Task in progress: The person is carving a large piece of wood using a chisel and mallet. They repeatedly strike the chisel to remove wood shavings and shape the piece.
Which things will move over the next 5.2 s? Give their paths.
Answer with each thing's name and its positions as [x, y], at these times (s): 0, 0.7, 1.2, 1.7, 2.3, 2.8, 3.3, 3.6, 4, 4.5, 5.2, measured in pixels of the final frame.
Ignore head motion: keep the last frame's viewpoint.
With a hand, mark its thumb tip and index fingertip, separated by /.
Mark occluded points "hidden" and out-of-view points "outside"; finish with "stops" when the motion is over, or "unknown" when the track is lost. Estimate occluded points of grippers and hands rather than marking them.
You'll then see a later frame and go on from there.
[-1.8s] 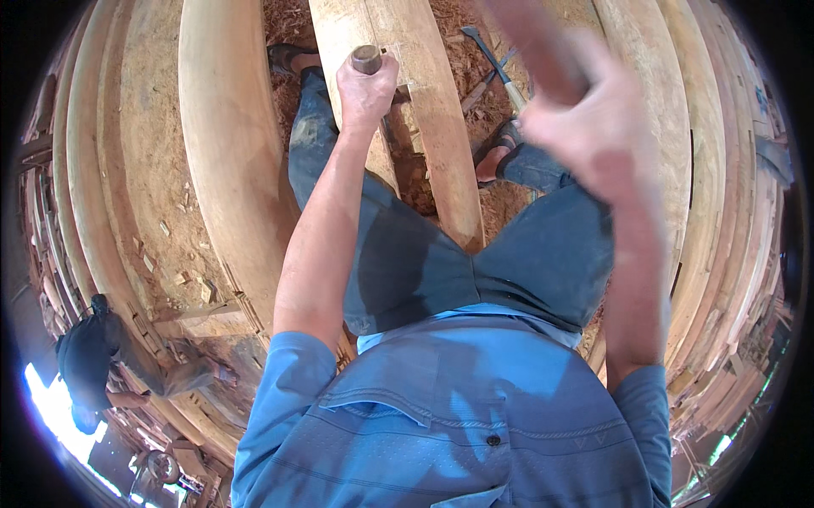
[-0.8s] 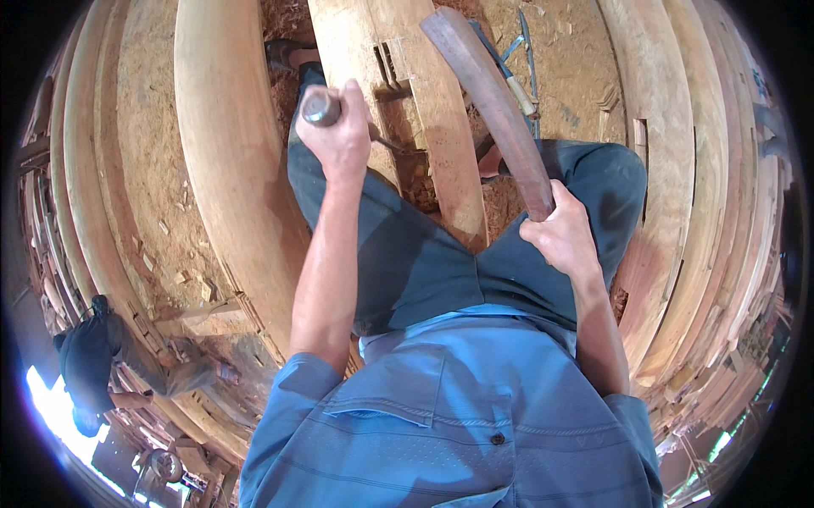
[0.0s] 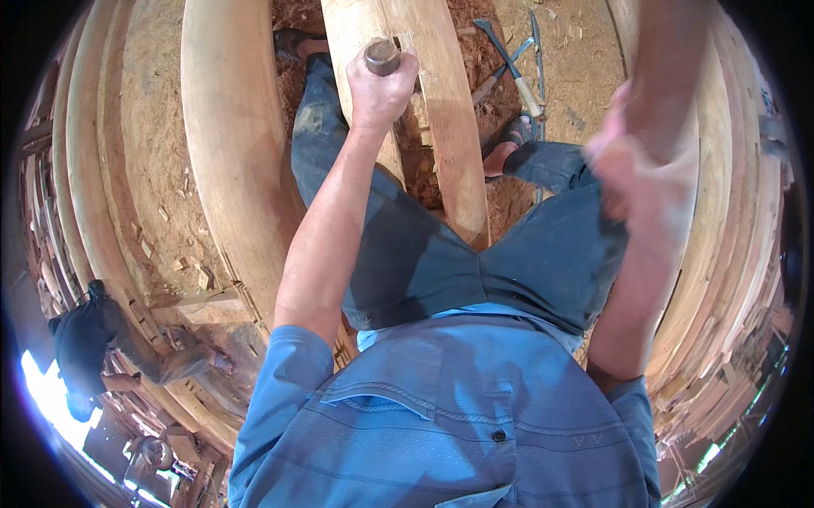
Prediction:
chisel with round wooden handle: [382, 60] [394, 62] [389, 71] [332, 106] [375, 54] [384, 57] [388, 64] [384, 61] [380, 58] [388, 97] [366, 58]
long dark wooden club mallet: [668, 70] [539, 36] [432, 60] [515, 127] [712, 44] [522, 49] [425, 49] [695, 16] [445, 41] [530, 133] [751, 154]
left hand: [414, 49]/[407, 63] [423, 64]/[416, 67] [422, 75]/[420, 75] [371, 79]/[362, 99] [394, 46]/[391, 63] [409, 51]/[402, 64] [418, 52]/[412, 61] [416, 53]/[408, 70] [411, 54]/[403, 70] [427, 95]/[410, 90] [399, 51]/[385, 58]
right hand: [610, 140]/[617, 115] [561, 142]/[574, 90] [534, 171]/[540, 140] [538, 240]/[549, 217] [609, 71]/[606, 51] [560, 145]/[570, 99] [537, 136]/[538, 105] [642, 87]/[640, 61] [531, 135]/[535, 107] [550, 245]/[562, 228] [708, 164]/[696, 122]

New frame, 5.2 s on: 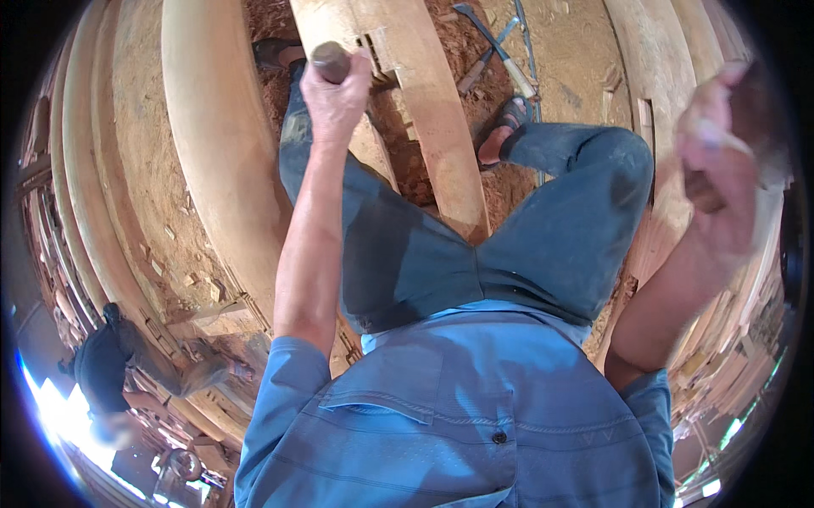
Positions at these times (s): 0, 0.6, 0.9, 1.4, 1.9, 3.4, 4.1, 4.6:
chisel with round wooden handle: [332, 65] [343, 73] [345, 68] [453, 241] [351, 79] [302, 66] [351, 36] [353, 41]
long dark wooden club mallet: [753, 114] [379, 58] hidden [472, 105] [562, 72] [525, 77] outside [534, 9]
left hand: [363, 53]/[351, 61] [376, 63]/[370, 66] [381, 56]/[372, 66] [455, 211]/[449, 204] [379, 63]/[369, 80] [341, 43]/[335, 61] [377, 28]/[375, 43] [380, 36]/[376, 50]
right hand: [704, 130]/[685, 82] [506, 153]/[510, 115] outside [518, 215]/[528, 188] [560, 175]/[572, 140] [540, 196]/[546, 155] outside [541, 110]/[551, 70]

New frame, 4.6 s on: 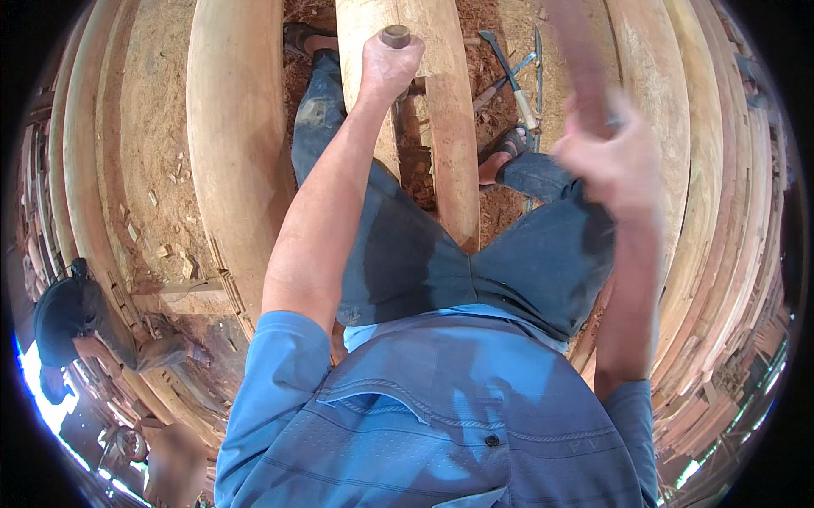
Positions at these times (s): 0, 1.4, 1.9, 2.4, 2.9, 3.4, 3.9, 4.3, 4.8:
chisel with round wooden handle: [396, 39] [365, 62] [380, 51] [393, 42] [370, 52] [384, 89] [354, 59] [323, 150] [348, 128]
long dark wooden club mallet: [579, 51] [738, 185] [413, 53] [492, 67] [603, 109] [479, 70] [541, 157] [535, 165] [537, 174]
left hand: [421, 41]/[414, 53] [395, 51]/[384, 65] [407, 48]/[405, 62] [408, 46]/[402, 60] [408, 49]/[401, 60] [413, 93]/[407, 106] [383, 49]/[377, 65] [355, 122]/[345, 138] [387, 107]/[372, 125]
right hand: [568, 133]/[578, 104] [737, 198]/[741, 134] [507, 120]/[505, 92] [514, 14]/outside [574, 60]/[565, 34] [532, 156]/[536, 127] [541, 243]/[550, 229] [542, 257]/[553, 239] [542, 270]/[554, 252]

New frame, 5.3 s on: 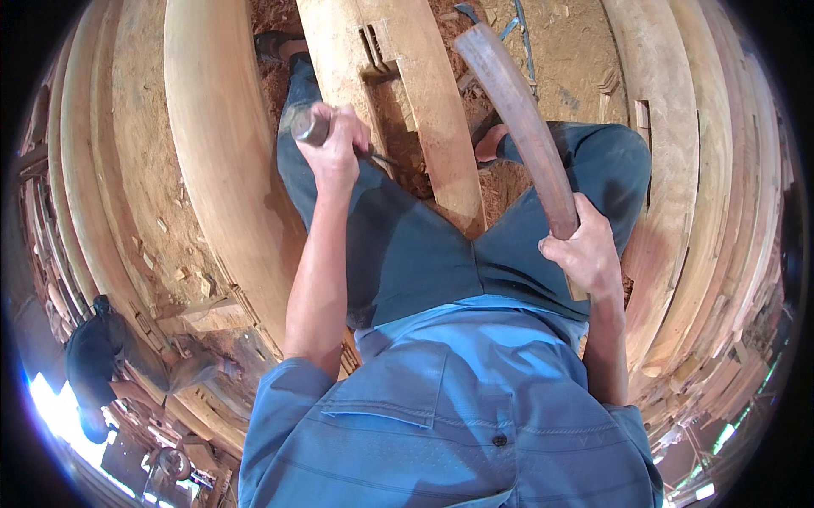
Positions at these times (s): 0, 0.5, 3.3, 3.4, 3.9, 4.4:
chisel with round wooden handle: [313, 128] [349, 48] [380, 27] [378, 28] [379, 31] [386, 67]
long dark wooden club mallet: [525, 127] [535, 89] hidden outside hidden [470, 64]
left hand: [348, 105]/[335, 122] [382, 35]/[375, 54] [408, 28]/[402, 39] [408, 30]/[402, 40] [404, 33]/[401, 44] [414, 64]/[403, 70]
right hand: [551, 242]/[561, 217] [554, 230]/[568, 195] unknown

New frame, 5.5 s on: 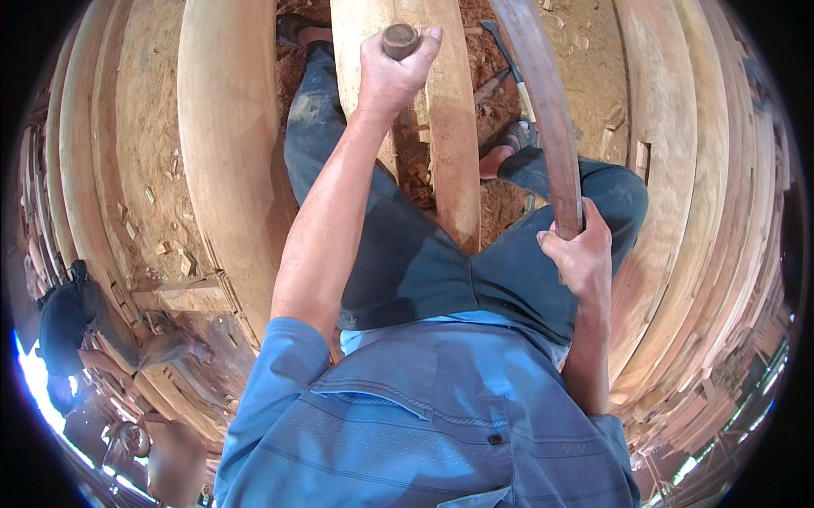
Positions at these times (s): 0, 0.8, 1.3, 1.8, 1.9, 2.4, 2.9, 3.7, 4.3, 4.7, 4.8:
chisel with round wooden handle: [399, 43] [411, 40] [408, 49] [406, 61] [415, 56] [415, 57] [319, 144] [386, 39] [389, 52] [394, 44] [402, 40]
long dark wooden club mallet: [547, 102] [605, 85] [630, 94] [450, 50] [479, 58] [628, 40] [508, 126] [558, 109] [438, 45] hidden hidden
left hand: [434, 31]/[424, 59] [440, 37]/[432, 51] [435, 44]/[425, 59] [443, 50]/[437, 61] [447, 51]/[439, 65] [447, 68]/[432, 77] [347, 129]/[342, 135] [424, 42]/[411, 50] [425, 46]/[416, 42] [428, 44]/[419, 56] [433, 43]/[424, 55]
right hand: [546, 234]/[562, 217] [572, 200]/[593, 168] [581, 198]/[606, 168] [548, 152]/[561, 125] [555, 171]/[576, 143] [590, 75]/[602, 73] [521, 247]/[535, 222] [552, 237]/[569, 203] [532, 143]/[540, 117] unknown

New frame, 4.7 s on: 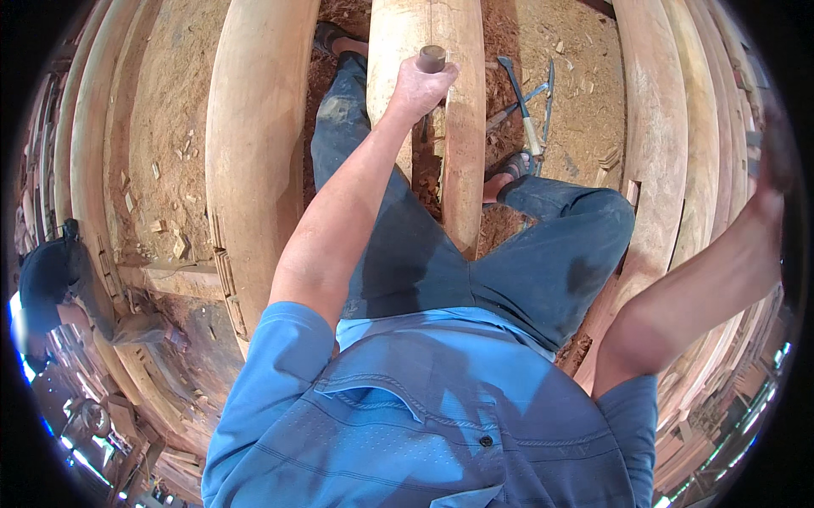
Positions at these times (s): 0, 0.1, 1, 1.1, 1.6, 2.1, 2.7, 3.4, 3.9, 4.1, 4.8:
chisel with round wooden handle: [431, 61] [438, 59] [441, 66] [441, 65] [387, 66] [432, 59] [416, 60] [420, 62] [418, 64] [420, 64] [396, 153]
long dark wooden club mallet: [706, 68] hidden [655, 24] [490, 72] [580, 122] [707, 154] [659, 82] [624, 72] [600, 67] [683, 57] [525, 172]
left hand: [461, 67]/[451, 76] [465, 66]/[455, 76] [466, 72]/[461, 79] [464, 73]/[461, 78] [419, 67]/[416, 79] [455, 59]/[447, 69] [440, 58]/[433, 68] [449, 62]/[440, 74] [449, 68]/[440, 76] [450, 64]/[440, 80] [438, 140]/[424, 149]

